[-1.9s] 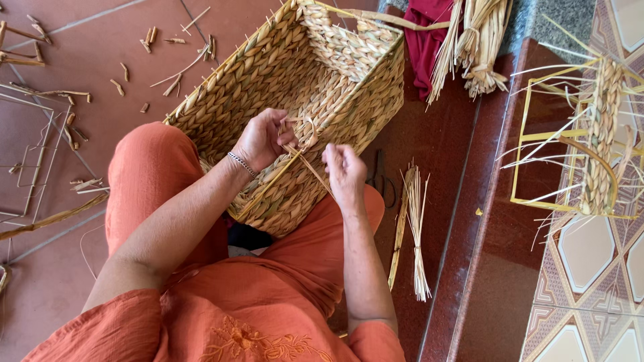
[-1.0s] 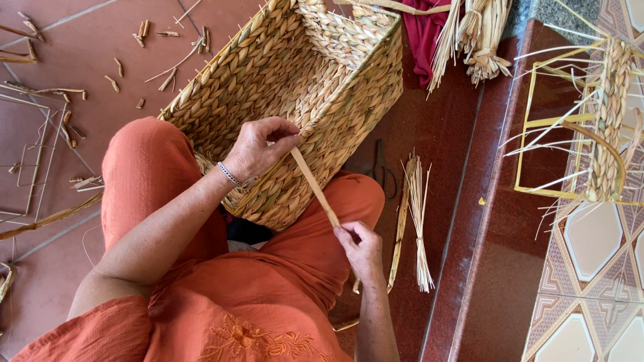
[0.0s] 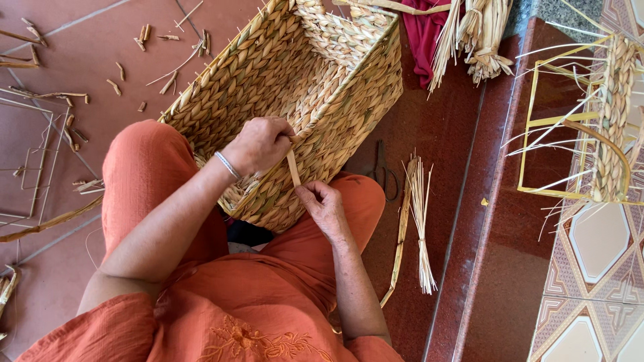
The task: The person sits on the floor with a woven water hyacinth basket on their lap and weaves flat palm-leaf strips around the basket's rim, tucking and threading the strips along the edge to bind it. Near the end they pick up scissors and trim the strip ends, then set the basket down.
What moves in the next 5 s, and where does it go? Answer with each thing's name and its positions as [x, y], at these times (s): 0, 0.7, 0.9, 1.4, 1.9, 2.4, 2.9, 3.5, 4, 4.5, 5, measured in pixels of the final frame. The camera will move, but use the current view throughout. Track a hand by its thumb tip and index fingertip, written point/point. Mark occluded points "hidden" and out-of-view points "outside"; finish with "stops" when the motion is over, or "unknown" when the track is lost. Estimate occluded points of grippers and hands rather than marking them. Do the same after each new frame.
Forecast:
flat palm-leaf binding strip: [295, 171] [301, 186] [301, 188] [302, 189] [297, 194] [299, 193] [277, 182] [172, 86] [166, 88] [158, 78] [225, 84]
left hand: [287, 137]/[291, 138] [284, 161]/[293, 132] [285, 159]/[291, 142] [298, 150]/[299, 132] [286, 156]/[291, 146] [285, 172]/[298, 135] [259, 118]/[273, 129] [32, 3]/[36, 17] [14, 10]/[15, 14] unknown
right hand: [298, 189]/[299, 194] [303, 207]/[310, 214] [303, 214]/[309, 222] [308, 217]/[313, 229] [297, 223]/[301, 234] [299, 230]/[303, 244] [302, 144]/[301, 129] [300, 147]/[298, 129] [299, 152]/[300, 127] [294, 144]/[288, 140] [297, 144]/[304, 137]

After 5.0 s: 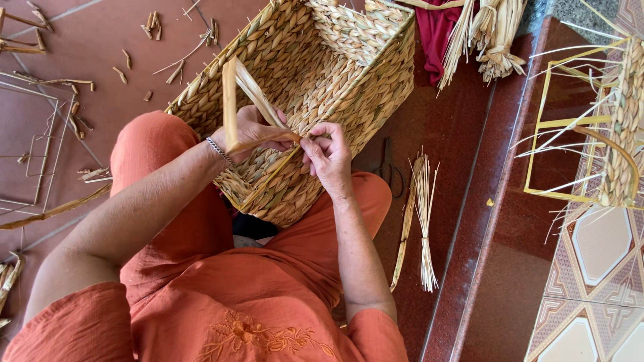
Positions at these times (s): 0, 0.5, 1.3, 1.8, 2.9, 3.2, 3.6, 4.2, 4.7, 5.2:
flat palm-leaf binding strip: [233, 75] [252, 61] [252, 81] [318, 166] [311, 162] [308, 164] [308, 184] [306, 196] [305, 207] [286, 184]
left hand: [287, 129]/[284, 122] [298, 137]/[290, 123] [284, 109]/[289, 116] [289, 124]/[299, 118] [295, 139]/[293, 138] [291, 131]/[290, 136] [298, 142]/[296, 140] [296, 158]/[290, 152] [295, 164]/[292, 148] [266, 113]/[277, 128]
right hand: [305, 139]/[311, 132] [305, 151]/[313, 147] [315, 162]/[314, 164] [381, 237]/[380, 237] [328, 179]/[323, 175] [315, 184]/[319, 187] [311, 210]/[318, 214] [302, 230]/[310, 241] [302, 253]/[311, 263] [307, 145]/[306, 127]

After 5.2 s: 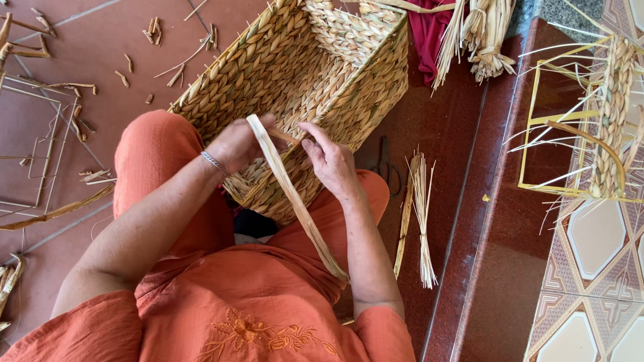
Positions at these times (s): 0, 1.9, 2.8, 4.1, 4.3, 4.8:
flat palm-leaf binding strip: [286, 183] [180, 89] [240, 61] [235, 98] [268, 132] [329, 187]
left hand: [265, 114]/[276, 128] outside/[81, 12] [273, 130]/[276, 131] [275, 128]/[269, 119] [244, 97]/[240, 85] [293, 143]/[295, 138]
right hand: [305, 144]/[305, 126] [301, 166]/[303, 162] [309, 123]/[318, 113] [310, 161]/[312, 162] [334, 185]/[334, 186] [394, 249]/[396, 248]

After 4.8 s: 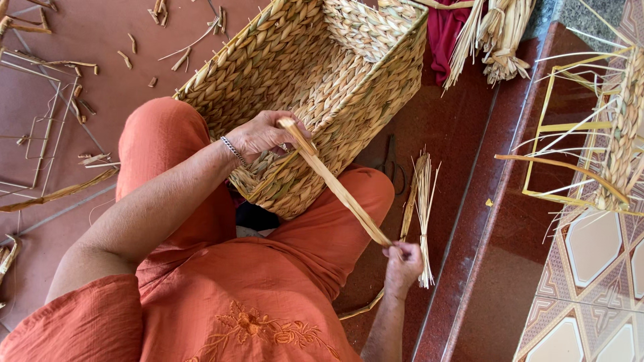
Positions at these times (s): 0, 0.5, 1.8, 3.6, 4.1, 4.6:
flat palm-leaf binding strip: [332, 183] [342, 209] [307, 168] [211, 77] [194, 76] [187, 73]
left hand: [299, 137]/[301, 132] [292, 152]/[299, 138] [290, 151]/[285, 144] [149, 20]/[163, 27] unknown
right hand: [393, 247]/[395, 247] [398, 273]/[400, 274] [312, 185]/[321, 192] [299, 146]/[300, 137] [300, 156]/[304, 129] [298, 147]/[298, 142]

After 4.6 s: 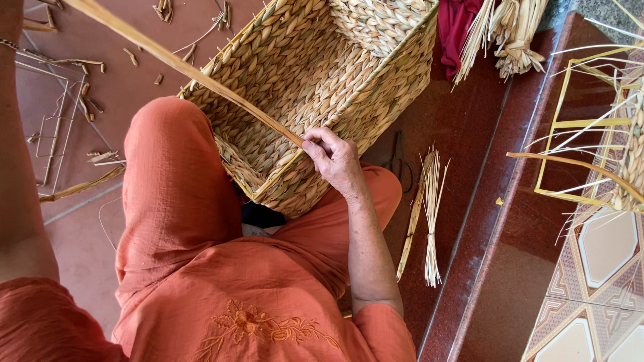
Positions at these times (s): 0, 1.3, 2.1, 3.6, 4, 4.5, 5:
flat palm-leaf binding strip: [191, 70] [267, 74] [283, 83] [335, 207] [309, 167] [310, 171] [311, 165]
left hand: outside [300, 147]/[295, 131] [302, 146]/[303, 134] [301, 157]/[301, 141] [297, 162]/[291, 147] [298, 157]/[291, 154] [288, 166]/[283, 152]
right hand: [304, 144]/[303, 139] [306, 156]/[312, 124] [308, 155]/[313, 155] [392, 238]/[394, 230] [311, 177]/[317, 184] [311, 186]/[315, 198] [317, 181]/[319, 195]

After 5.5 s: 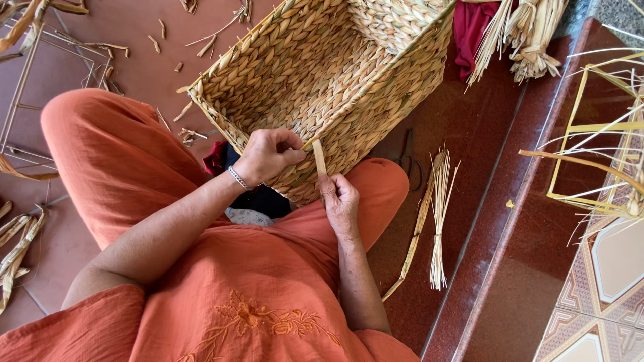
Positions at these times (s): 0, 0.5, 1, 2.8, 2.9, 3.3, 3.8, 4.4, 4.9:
flat palm-leaf binding strip: [320, 161] [319, 163] [314, 162] [208, 77] [214, 78] [266, 113] [287, 114] [294, 118] [287, 113]
left hand: [303, 154]/[301, 146] [305, 146]/[302, 141] [305, 159]/[311, 135] unknown
right hand: [323, 177]/[324, 191] [319, 182]/[324, 198] [310, 188]/[310, 200] [314, 151]/[313, 134] [316, 147]/[314, 136] [317, 156]/[315, 137] [317, 155]/[313, 135] [314, 152]/[323, 120] [316, 162]/[321, 149]

